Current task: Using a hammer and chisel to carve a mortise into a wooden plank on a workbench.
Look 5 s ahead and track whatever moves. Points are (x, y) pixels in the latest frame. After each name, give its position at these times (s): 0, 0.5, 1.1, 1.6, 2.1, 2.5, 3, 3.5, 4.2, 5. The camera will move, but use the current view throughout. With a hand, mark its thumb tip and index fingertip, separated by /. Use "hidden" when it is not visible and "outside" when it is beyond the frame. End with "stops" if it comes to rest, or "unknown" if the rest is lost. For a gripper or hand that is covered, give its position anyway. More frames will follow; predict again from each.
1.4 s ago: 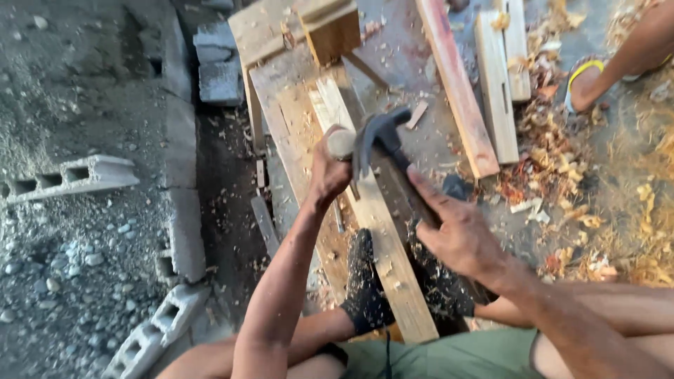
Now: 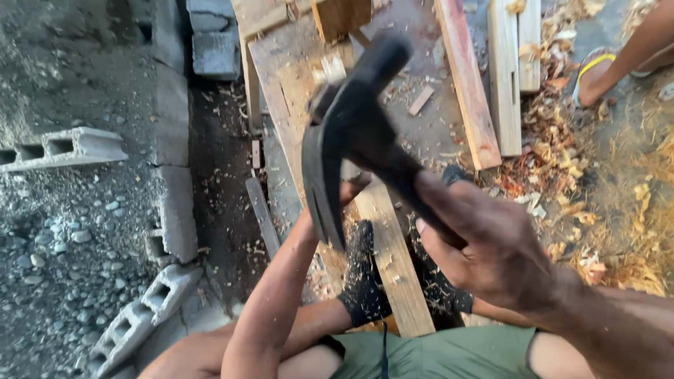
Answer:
black claw hammer: (405, 179) (403, 172) (433, 161) (372, 158) (435, 144) (449, 98) (406, 161) (440, 159) (433, 168) (401, 152)
wide chisel with wooden handle: hidden (328, 124) (345, 129) (347, 119) (349, 110) (347, 107) (356, 152) (302, 125) (315, 133) (312, 132)
left hand: (375, 163)/(369, 142) (361, 127)/(350, 117) (363, 130)/(354, 120) (367, 146)/(359, 121) (366, 113)/(356, 100) (363, 112)/(354, 101) (356, 128)/(347, 113) (328, 132)/(299, 107) (332, 122)/(321, 123) (329, 119)/(318, 117)
right hand: (425, 229)/(414, 180) (428, 215)/(408, 164) (439, 207)/(442, 135) (407, 191)/(376, 145) (436, 188)/(440, 119) (432, 168)/(449, 92) (407, 194)/(396, 135) (428, 194)/(444, 131) (423, 202)/(436, 139) (402, 195)/(398, 125)

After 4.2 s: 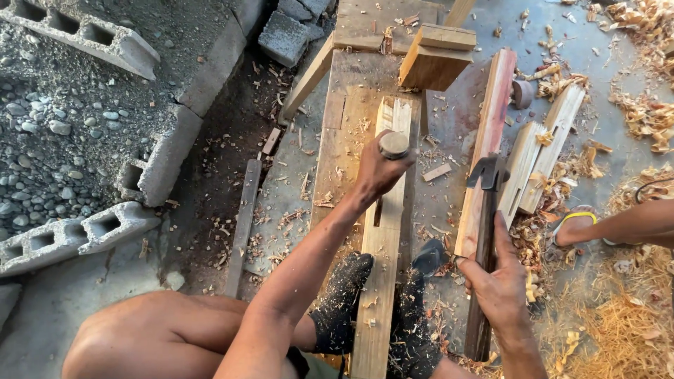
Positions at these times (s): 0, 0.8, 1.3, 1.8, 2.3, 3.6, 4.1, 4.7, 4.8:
black claw hammer: (485, 237) (486, 212) (470, 181) (455, 209) (487, 239) (470, 227) (492, 235) (480, 207) (570, 207)
wide chisel with wooden handle: (393, 151) (397, 149) (397, 153) (400, 158) (403, 163) (388, 162) (393, 166) (400, 176) (403, 177)
left hand: (417, 151)/(402, 146) (421, 148)/(410, 141) (426, 155)/(416, 139) (425, 171)/(423, 145) (423, 168)/(416, 159) (409, 175)/(403, 164) (416, 171)/(407, 166) (421, 180)/(412, 162) (422, 181)/(412, 169)
right hand: (462, 261)/(498, 214) (462, 247)/(498, 190) (461, 225)/(471, 159) (458, 245)/(461, 185) (478, 276)/(501, 213) (461, 266)/(474, 208) (477, 272)/(505, 209) (466, 257)/(479, 190) (490, 250)/(522, 200)

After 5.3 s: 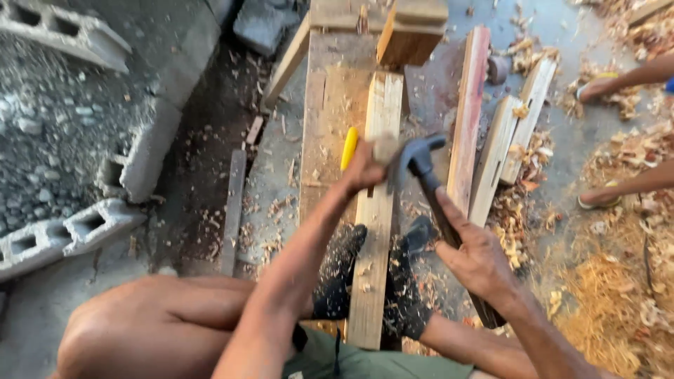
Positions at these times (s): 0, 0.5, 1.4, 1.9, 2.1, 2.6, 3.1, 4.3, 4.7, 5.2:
black claw hammer: (442, 211) (473, 214) (471, 175) (452, 249) (449, 269) (433, 261) (417, 261) (462, 260) (463, 258) (489, 268)
wide chisel with wooden handle: (383, 154) (387, 160) (396, 165) (395, 138) (394, 113) (348, 125) stops
narrow chisel with yellow handle: (345, 164) (345, 164) (345, 164) (345, 164) (345, 164) (345, 164) (373, 155) (391, 107) (401, 94) (443, 187)
left hand: (400, 164)/(399, 148) (408, 163)/(397, 160) (414, 171)/(404, 163) (409, 157)/(405, 149) (413, 129)/(404, 128) (347, 163)/(355, 158) (366, 177)/(362, 172) (383, 119)/(382, 102) (378, 85)/(390, 77) (436, 200)/(443, 183)
right hand: (443, 248)/(446, 193) (465, 252)/(480, 188) (459, 227)/(457, 184) (442, 275)/(458, 226) (436, 281)/(449, 262) (418, 285)/(431, 262) (405, 284)/(413, 262) (441, 274)/(452, 251) (442, 273)/(448, 263) (466, 286)/(484, 270)

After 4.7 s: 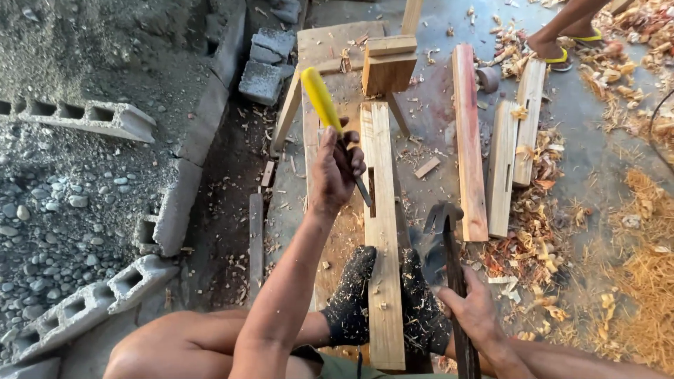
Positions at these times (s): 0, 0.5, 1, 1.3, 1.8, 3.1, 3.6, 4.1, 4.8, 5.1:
black claw hammer: (455, 274) (479, 279) (458, 303) (440, 356) (434, 333) (434, 301) (434, 295) (429, 293) (430, 320) (429, 278)
narrow chisel with yellow handle: (339, 139) (382, 198) (393, 251) (400, 255) (408, 250) (402, 238) (406, 225) (401, 225) (403, 219) (404, 215)
left hand: (332, 132)/(345, 123) (412, 222)/(415, 205) (399, 293)/(391, 281) (386, 293)/(393, 284) (393, 284)/(393, 275) (392, 280)/(391, 274) (395, 273)/(391, 263) (386, 273)/(389, 266) (385, 271)/(390, 265) (388, 267)/(389, 258)
right hand: (437, 291)/(443, 281) (461, 301)/(476, 282) (466, 320)/(477, 306) (448, 348)/(461, 333) (452, 327)/(452, 312) (452, 303)/(446, 297) (451, 295)/(449, 288) (447, 289)/(445, 284) (433, 300)/(442, 298) (444, 277)/(445, 277)

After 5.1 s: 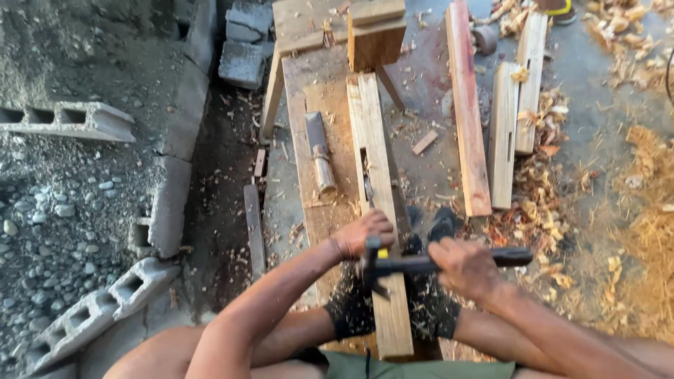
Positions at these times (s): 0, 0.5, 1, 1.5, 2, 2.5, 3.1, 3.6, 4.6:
black claw hammer: (427, 263) (424, 280) (422, 252) (432, 310) (427, 223) (444, 291) (422, 315) (418, 347) (424, 329)
narrow chisel with yellow handle: (375, 221) (373, 228) (347, 151) (372, 220) (348, 142) (375, 238) (377, 243) (374, 238) (377, 234)
left hand: (385, 255)/(385, 246) (384, 248)/(385, 241) (375, 162)/(367, 161) (377, 247)/(379, 239) (370, 155)/(367, 155) (389, 257)/(392, 250) (381, 283)/(388, 271) (384, 272)/(388, 262) (386, 267)/(392, 260)
right hand: (442, 262)/(443, 262) (432, 260)/(442, 267) (432, 254)/(438, 253) (435, 293)/(442, 291) (429, 246)/(437, 238) (442, 302)/(453, 292) (429, 310)/(436, 307) (422, 326)/(430, 322) (430, 302)/(437, 299)

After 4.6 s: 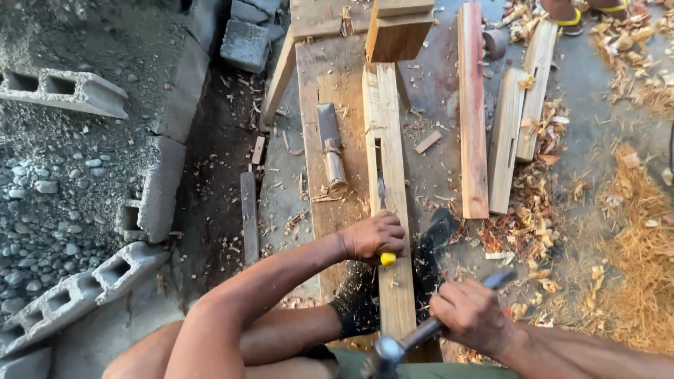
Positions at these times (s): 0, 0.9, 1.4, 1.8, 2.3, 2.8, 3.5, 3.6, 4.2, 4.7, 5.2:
black claw hammer: (430, 326) (433, 262) (432, 257) (434, 248) (425, 314) (432, 273) (412, 243) (411, 267) (421, 302) (431, 307) (427, 273)
narrow chisel with yellow handle: (384, 225) (384, 207) (384, 204) (384, 197) (383, 203) (375, 147) (380, 157) (383, 157) (354, 108) (381, 229) (379, 218)
left hand: (391, 260)/(398, 253) (394, 248)/(401, 239) (396, 249)/(401, 241) (401, 241)/(400, 229) (403, 231)/(393, 223) (399, 142)/(390, 145) (398, 173)/(396, 168) (402, 164)/(395, 158) (401, 154)/(386, 149) (393, 263)/(397, 252) (395, 256)/(394, 248)
right hand: (437, 299)/(445, 297) (443, 267)/(446, 263) (442, 254)/(447, 252) (443, 257)/(447, 255) (422, 293)/(433, 290) (435, 280)/(442, 270) (424, 245)/(428, 253) (419, 258)/(427, 262) (421, 311)/(430, 302) (431, 317)/(443, 307) (440, 276)/(442, 275)

